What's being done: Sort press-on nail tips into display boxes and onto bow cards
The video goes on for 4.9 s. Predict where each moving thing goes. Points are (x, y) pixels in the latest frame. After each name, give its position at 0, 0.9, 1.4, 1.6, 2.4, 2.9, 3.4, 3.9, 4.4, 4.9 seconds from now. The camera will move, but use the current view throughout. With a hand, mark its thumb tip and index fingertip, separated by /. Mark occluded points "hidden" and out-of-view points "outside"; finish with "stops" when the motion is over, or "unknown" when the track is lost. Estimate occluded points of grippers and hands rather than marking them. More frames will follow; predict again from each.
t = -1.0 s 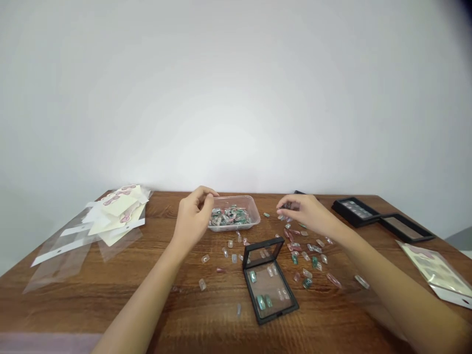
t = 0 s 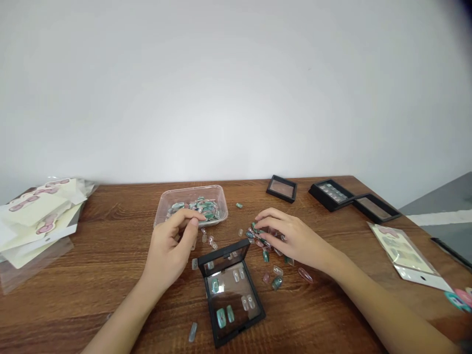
dark green nail tip with white motif: hidden hidden hidden hidden hidden hidden (254, 261) (253, 260) (229, 287) (220, 281)
left hand: (196, 219)/(203, 222) (201, 222)/(208, 226) (202, 222)/(208, 226) (202, 223)/(208, 226) (202, 222)/(207, 226) (202, 222)/(207, 225) (201, 222)/(207, 226) (207, 227)/(213, 233) (209, 228)/(214, 234) (209, 228)/(212, 238)
right hand: (264, 231)/(256, 231) (254, 237)/(252, 240) (264, 232)/(258, 236) (266, 241)/(262, 243) (260, 244)/(255, 243) (255, 265)/(255, 265) (257, 264)/(257, 261) (256, 263)/(255, 260) (237, 287)/(233, 281) (227, 281)/(225, 279)

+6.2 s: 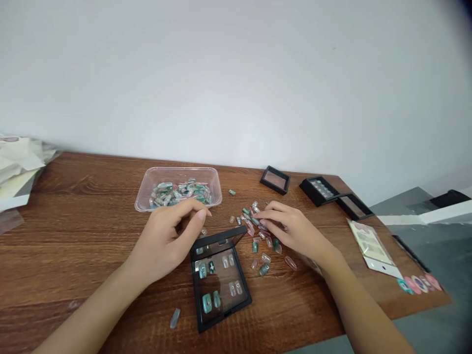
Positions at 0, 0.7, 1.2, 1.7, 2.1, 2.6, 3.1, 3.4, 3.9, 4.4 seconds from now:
pale green nail tip: hidden (259, 221) (251, 230) (242, 241) (241, 242) (240, 243) (240, 244) (243, 246) (218, 265) (216, 264)
right hand: (264, 219)/(254, 219) (262, 225)/(262, 223) (249, 236)/(250, 240) (246, 241)/(249, 246) (244, 240)/(245, 242) (242, 242)/(243, 245) (242, 243)/(247, 247) (246, 247)/(245, 246) (223, 266)/(219, 264) (222, 265)/(218, 261)

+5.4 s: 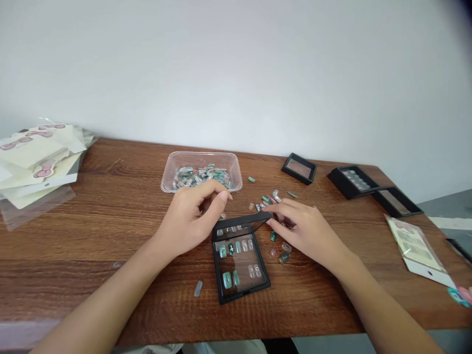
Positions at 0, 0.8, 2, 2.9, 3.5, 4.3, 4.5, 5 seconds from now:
teal glitter nail tip: (274, 236) (274, 236) hidden (263, 239) (263, 244) (242, 274) stops
left hand: (227, 194)/(227, 205) (225, 194)/(226, 205) (225, 194)/(226, 205) (225, 193)/(226, 205) (226, 192)/(226, 203) (225, 193)/(227, 203) (228, 195)/(229, 204) (243, 233)/(244, 213)
right hand: (270, 217)/(264, 213) (274, 209)/(266, 208) (270, 231)/(274, 242) (265, 245)/(267, 237) (266, 246)/(266, 245) (247, 277)/(246, 272) (248, 291)/(251, 275) (246, 289)/(267, 282)

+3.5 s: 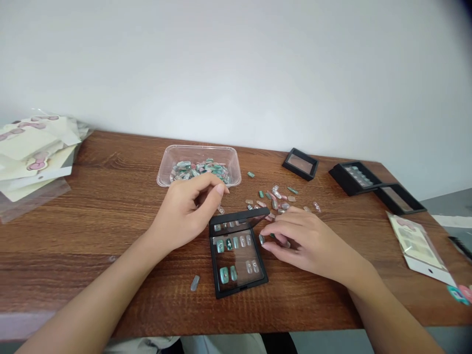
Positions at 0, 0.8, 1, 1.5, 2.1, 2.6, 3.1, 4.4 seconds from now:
black display box with nail tips: (238, 255) (238, 255) (238, 255) (242, 259) (243, 253) (242, 248) (243, 247) (367, 172)
teal glitter nail tip: (262, 240) (240, 269) (241, 268) (241, 268) hidden hidden hidden hidden
left hand: (223, 186)/(224, 198) (222, 187)/(225, 198) (226, 190)/(227, 198) (241, 228)/(242, 208) (246, 273)/(252, 218) (240, 274)/(255, 218) (241, 272)/(255, 216) (243, 232)/(252, 215)
right hand: (265, 242)/(264, 241) (244, 273)/(243, 268) (246, 287)/(249, 271) (243, 285)/(264, 278) (279, 263)/(270, 249) (290, 240)/(282, 238) (281, 231)/(277, 223) (356, 180)/(388, 164)

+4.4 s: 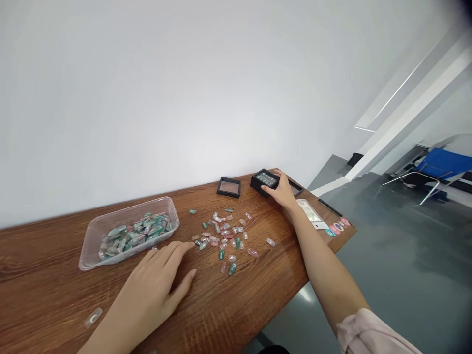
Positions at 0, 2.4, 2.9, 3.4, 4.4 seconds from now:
empty black display box: (294, 187) (197, 257) (203, 245) (196, 242) (178, 282)
right hand: (263, 186)/(273, 171) (210, 285)/(176, 236) (213, 247)/(178, 228) (203, 233)/(175, 237) (197, 280)/(185, 233)

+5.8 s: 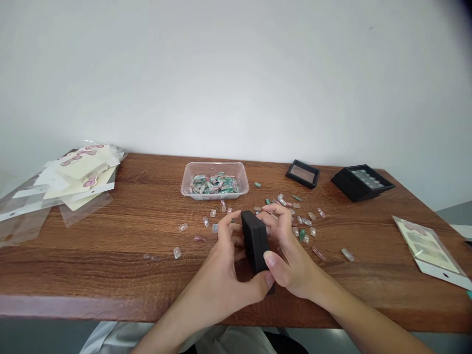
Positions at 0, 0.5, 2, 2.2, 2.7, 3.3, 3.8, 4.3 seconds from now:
empty black display box: (257, 246) (261, 250) (248, 223) (251, 227) (257, 247) (255, 254) (255, 253) (249, 248)
left hand: (272, 274)/(247, 215) (265, 269)/(243, 212) (252, 279)/(223, 203) (258, 288)/(225, 204) (229, 235)/(225, 206) (238, 293)/(235, 213) (240, 289)/(233, 213) (235, 283)/(224, 214)
right hand: (264, 252)/(261, 214) (274, 248)/(264, 214) (298, 195)/(285, 198) (301, 193)/(287, 199) (284, 206)/(276, 209) (283, 201)/(272, 204) (267, 217)/(262, 216) (267, 220)/(259, 219)

